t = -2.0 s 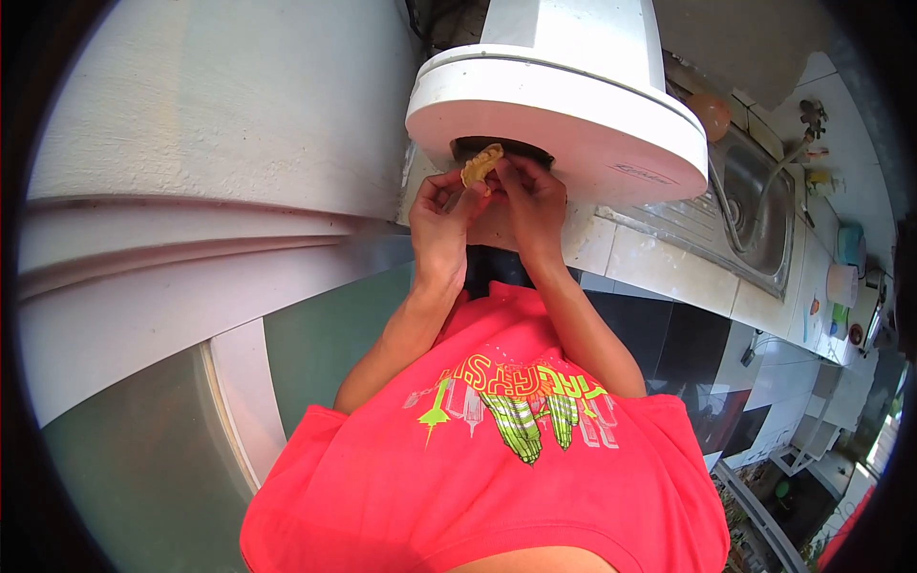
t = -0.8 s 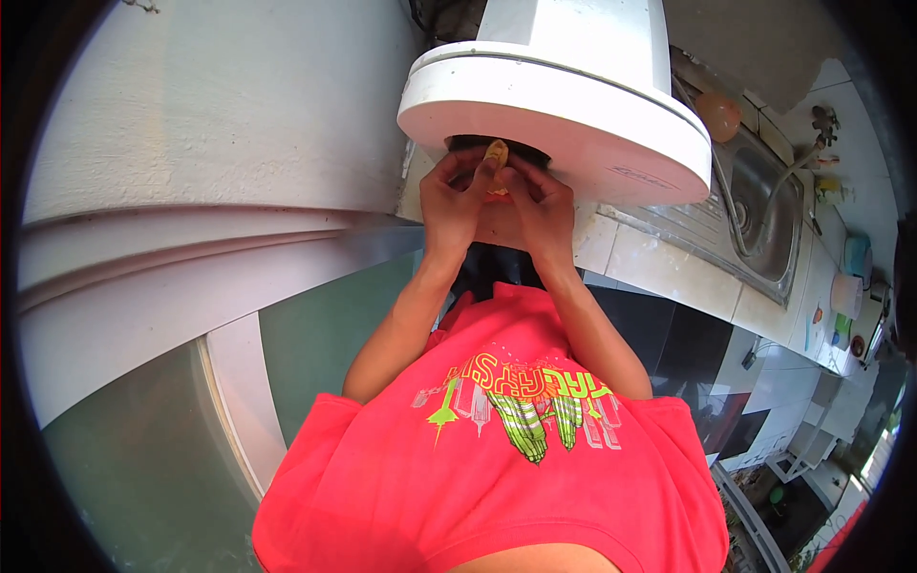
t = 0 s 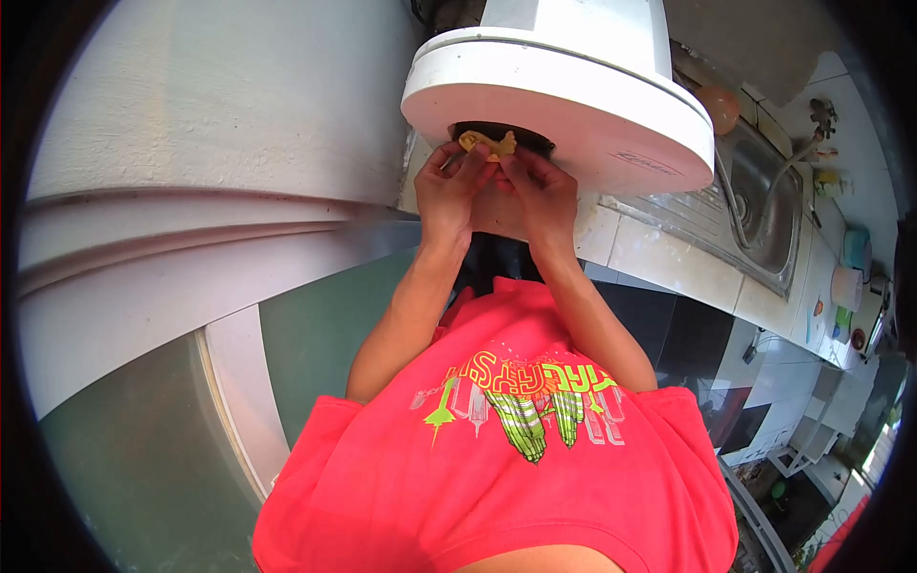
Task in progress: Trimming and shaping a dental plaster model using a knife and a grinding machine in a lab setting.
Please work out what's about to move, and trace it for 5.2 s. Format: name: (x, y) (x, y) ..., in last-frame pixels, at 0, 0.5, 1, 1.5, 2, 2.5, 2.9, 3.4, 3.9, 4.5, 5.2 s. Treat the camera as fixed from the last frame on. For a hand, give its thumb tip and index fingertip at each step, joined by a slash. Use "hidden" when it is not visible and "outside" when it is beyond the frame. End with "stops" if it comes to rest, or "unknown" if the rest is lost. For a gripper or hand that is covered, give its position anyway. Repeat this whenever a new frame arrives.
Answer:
yellow dental plaster model: (489, 145) (490, 143) (487, 146) (491, 170) (501, 190) (491, 207) (488, 198) (503, 171) (506, 151) stops
left hand: (480, 145)/(475, 144) (484, 145)/(479, 142) (480, 148)/(478, 145) (490, 176)/(478, 151) (502, 206)/(497, 172) (488, 204)/(483, 185) (475, 199)/(470, 181) (503, 183)/(501, 175) (501, 149)/(507, 154) (498, 144)/(505, 156) (494, 143)/(492, 142)
right hand: (509, 159)/(506, 151) (509, 156)/(509, 148) (512, 160)/(509, 151) (519, 188)/(513, 175) (501, 214)/(510, 205) (568, 221)/(563, 212) (517, 237)/(523, 217) (517, 183)/(518, 163) (513, 173)/(518, 156) (515, 169)/(522, 152) (514, 166)/(521, 149)

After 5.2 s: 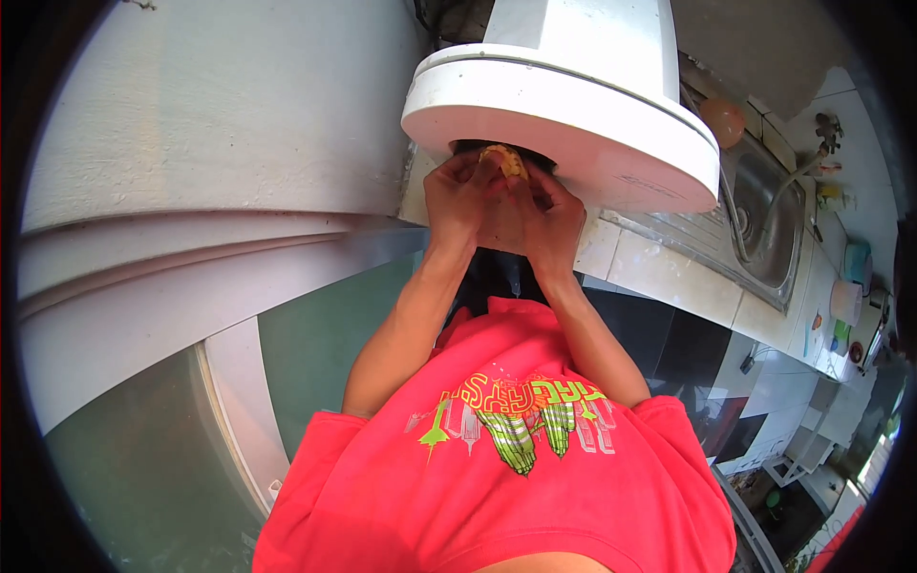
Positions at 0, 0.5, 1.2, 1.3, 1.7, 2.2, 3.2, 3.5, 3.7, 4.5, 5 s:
yellow dental plaster model: (506, 160) (507, 158) (496, 155) (497, 155) (496, 155) (494, 155) (487, 158) (484, 157) (485, 156) (502, 152) (506, 200)
left hand: (496, 157)/(494, 155) (497, 154)/(495, 154) (479, 155)/(477, 153) (479, 154)/(477, 152) (479, 155)/(476, 155) (480, 159)/(475, 160) (477, 167)/(475, 171) (477, 167)/(478, 168) (477, 163)/(475, 166) (490, 156)/(490, 156) (497, 208)/(489, 182)
right hand: (515, 181)/(523, 163) (516, 178)/(524, 160) (516, 176)/(517, 162) (517, 175)/(518, 161) (520, 175)/(519, 160) (521, 183)/(521, 161) (518, 185)/(517, 151) (519, 187)/(511, 150) (518, 188)/(511, 152) (533, 205)/(529, 167) (533, 201)/(523, 182)

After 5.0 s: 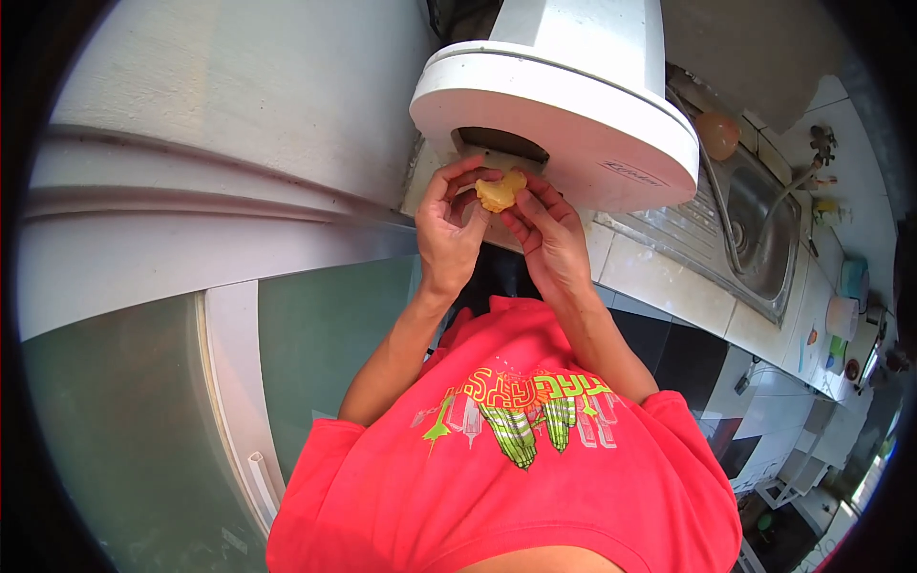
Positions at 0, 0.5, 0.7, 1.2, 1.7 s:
yellow dental plaster model: (500, 191) (494, 148) stops
left hand: (491, 197)/(486, 173) (479, 145)/(477, 144) (474, 139)/(473, 141) stops
right hand: (525, 191)/(517, 176) (513, 159)/(512, 150) (511, 159)/(510, 149) (514, 170)/(515, 156) (517, 170)/(519, 157)

